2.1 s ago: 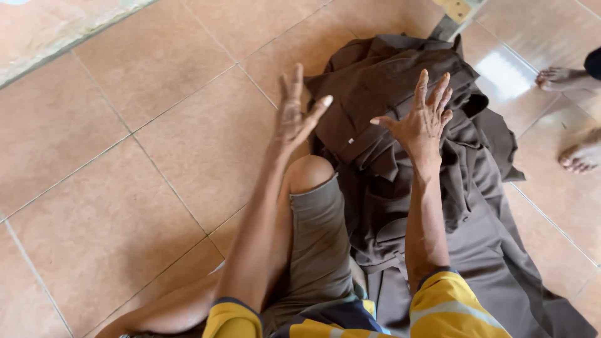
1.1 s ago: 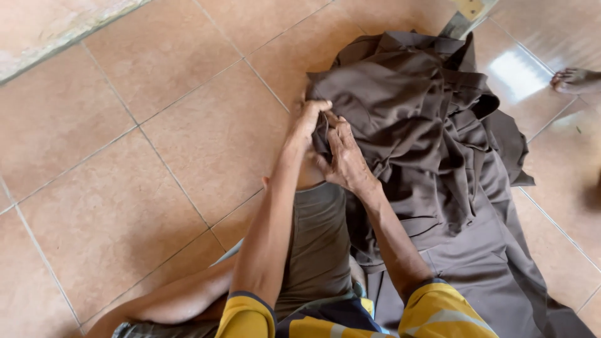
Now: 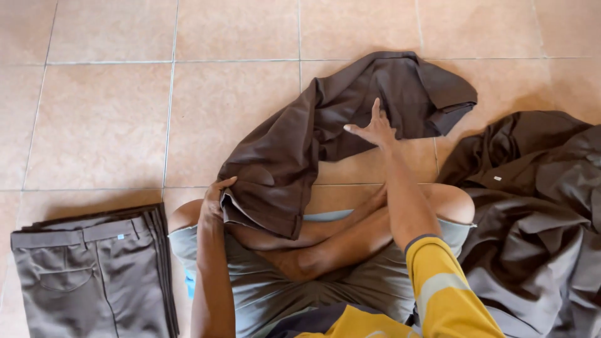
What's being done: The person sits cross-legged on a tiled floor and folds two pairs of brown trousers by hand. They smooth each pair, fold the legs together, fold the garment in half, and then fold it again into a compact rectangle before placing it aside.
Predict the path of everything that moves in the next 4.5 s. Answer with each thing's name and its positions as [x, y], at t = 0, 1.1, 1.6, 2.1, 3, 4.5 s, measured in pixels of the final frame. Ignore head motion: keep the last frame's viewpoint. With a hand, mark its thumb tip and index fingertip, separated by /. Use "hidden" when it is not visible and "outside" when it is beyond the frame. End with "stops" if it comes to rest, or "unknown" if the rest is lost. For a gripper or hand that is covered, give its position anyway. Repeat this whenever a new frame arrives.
brown trousers: [333, 113] [301, 133] [264, 120] [254, 126] [275, 148] [271, 159]
left hand: [237, 180]/[237, 176] [337, 166]/[325, 146] [225, 162]/[222, 157] [248, 157]/[252, 142] [298, 69]/[296, 51] [305, 174]/[285, 142]
right hand: [344, 130]/[380, 100] [336, 192]/[335, 182] [302, 201]/[301, 193] [317, 146]/[313, 132] [306, 211]/[311, 206] [337, 146]/[339, 141]

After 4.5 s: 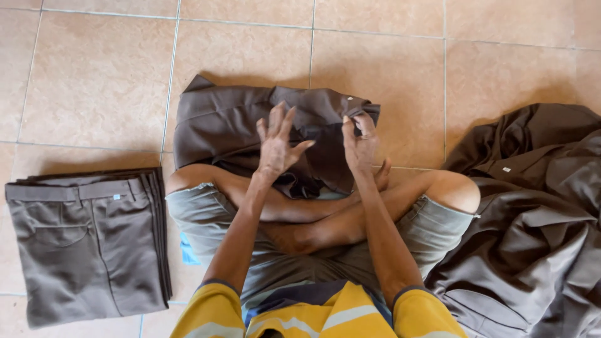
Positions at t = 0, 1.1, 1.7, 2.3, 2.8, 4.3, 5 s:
brown trousers: [277, 127] [262, 134] [252, 119] [254, 95] [276, 125] [282, 118] [286, 116]
left hand: [312, 146]/[293, 110] [330, 114]/[339, 112] [264, 65]/[259, 63] [103, 85]/[107, 85] [129, 140]/[130, 146] [117, 150]/[114, 158] [320, 138]/[302, 110]
right hand: [348, 118]/[350, 114] [350, 127]/[352, 125] [278, 179]/[299, 148] [419, 127]/[423, 116] [342, 146]/[341, 134] [363, 116]/[360, 115] [357, 114]/[354, 113]

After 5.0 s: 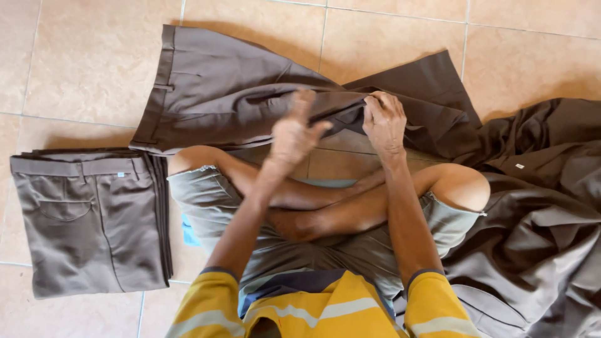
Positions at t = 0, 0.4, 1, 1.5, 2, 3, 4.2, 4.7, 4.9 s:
brown trousers: [296, 101] [296, 91] [247, 77] [273, 90] [269, 93] [266, 93] [246, 91] [286, 94] [288, 94]
left hand: [329, 126]/[312, 96] [281, 88]/[291, 67] [155, 40]/[166, 34] [191, 132]/[196, 120] [246, 129]/[240, 107] [264, 140]/[267, 138] [277, 148]/[279, 135] [289, 151]/[286, 142] [276, 145]/[275, 134]
right hand: [369, 102]/[366, 101] [375, 116]/[375, 103] [391, 104]/[387, 74] [380, 150]/[375, 134] [389, 118]/[403, 118] [391, 117]/[393, 119] [338, 113]/[349, 110] [407, 108]/[428, 104] [397, 119]/[412, 110]

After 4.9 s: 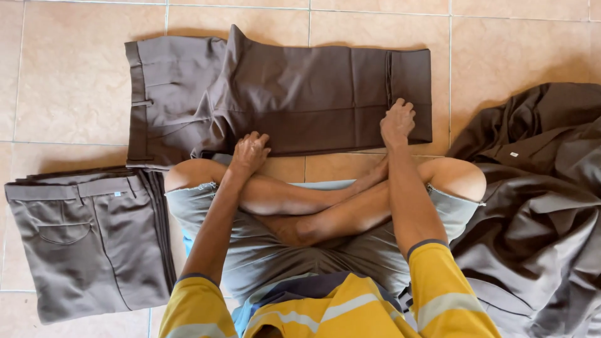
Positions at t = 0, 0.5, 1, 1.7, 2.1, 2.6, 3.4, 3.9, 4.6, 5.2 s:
brown trousers: [277, 99] [275, 100] [274, 101] [255, 101] [277, 106] [277, 101] [272, 98] [275, 100] [268, 89] [268, 95]
left hand: [268, 151]/[266, 140] [345, 153]/[346, 151] [344, 160]/[348, 152] [347, 159]/[349, 152] [308, 139]/[298, 126] [343, 127]/[338, 126] [287, 122]/[282, 123] [288, 129]/[282, 130] [267, 106]/[249, 100] [277, 140]/[263, 126]
right hand: [388, 114]/[403, 105] [397, 110]/[399, 109] [405, 103]/[401, 99] [369, 108]/[376, 107] [399, 105]/[413, 98] [380, 114]/[388, 108] [399, 112]/[407, 112] [400, 108]/[408, 112] [395, 112]/[394, 120] [404, 101]/[410, 102]

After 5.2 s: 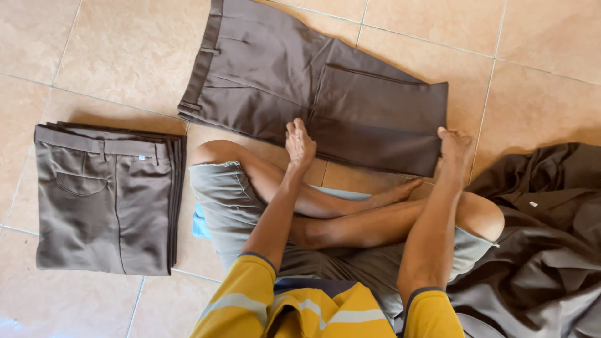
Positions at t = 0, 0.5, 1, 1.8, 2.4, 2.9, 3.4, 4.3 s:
brown trousers: [310, 94] [327, 99] [306, 93] [333, 100] [328, 99] [322, 91] [329, 91] [341, 90]
left hand: [308, 139]/[299, 123] [333, 163]/[342, 157] [338, 162]/[333, 158] [275, 116]/[271, 119] [279, 120]/[262, 120] [277, 78]/[270, 69] unknown
right hand: [440, 128]/[445, 130] [407, 49]/[418, 55] [358, 133]/[366, 140] [388, 128]/[395, 137] [373, 126]/[377, 113] [373, 123]/[383, 116] [369, 125]/[381, 120] [362, 140]/[371, 144]

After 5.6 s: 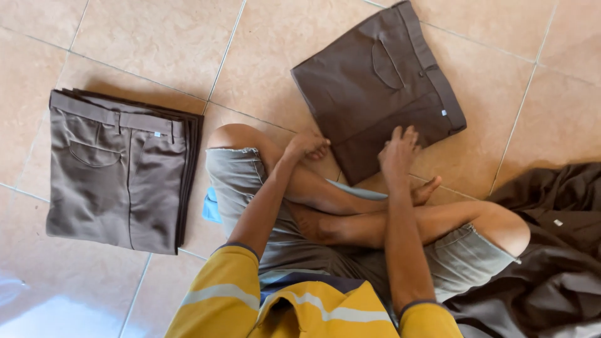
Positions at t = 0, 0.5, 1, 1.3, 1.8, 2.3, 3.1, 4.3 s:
brown trousers: [377, 94] [377, 86] [380, 85] [378, 84] [350, 85] [353, 84] [353, 84] [357, 88]
left hand: [328, 141]/[323, 143] [298, 70]/[295, 76] [306, 71]/[292, 69] [379, 114]/[359, 90] [335, 111]/[327, 78] [342, 107]/[324, 76] [340, 107]/[324, 74] [302, 93]/[283, 80]
right hand: [387, 144]/[395, 130] [350, 180]/[345, 164] [351, 182]/[346, 163] [352, 176]/[347, 166] [399, 135]/[413, 139] [365, 115]/[386, 92] [381, 114]/[400, 95] [402, 111]/[423, 113]

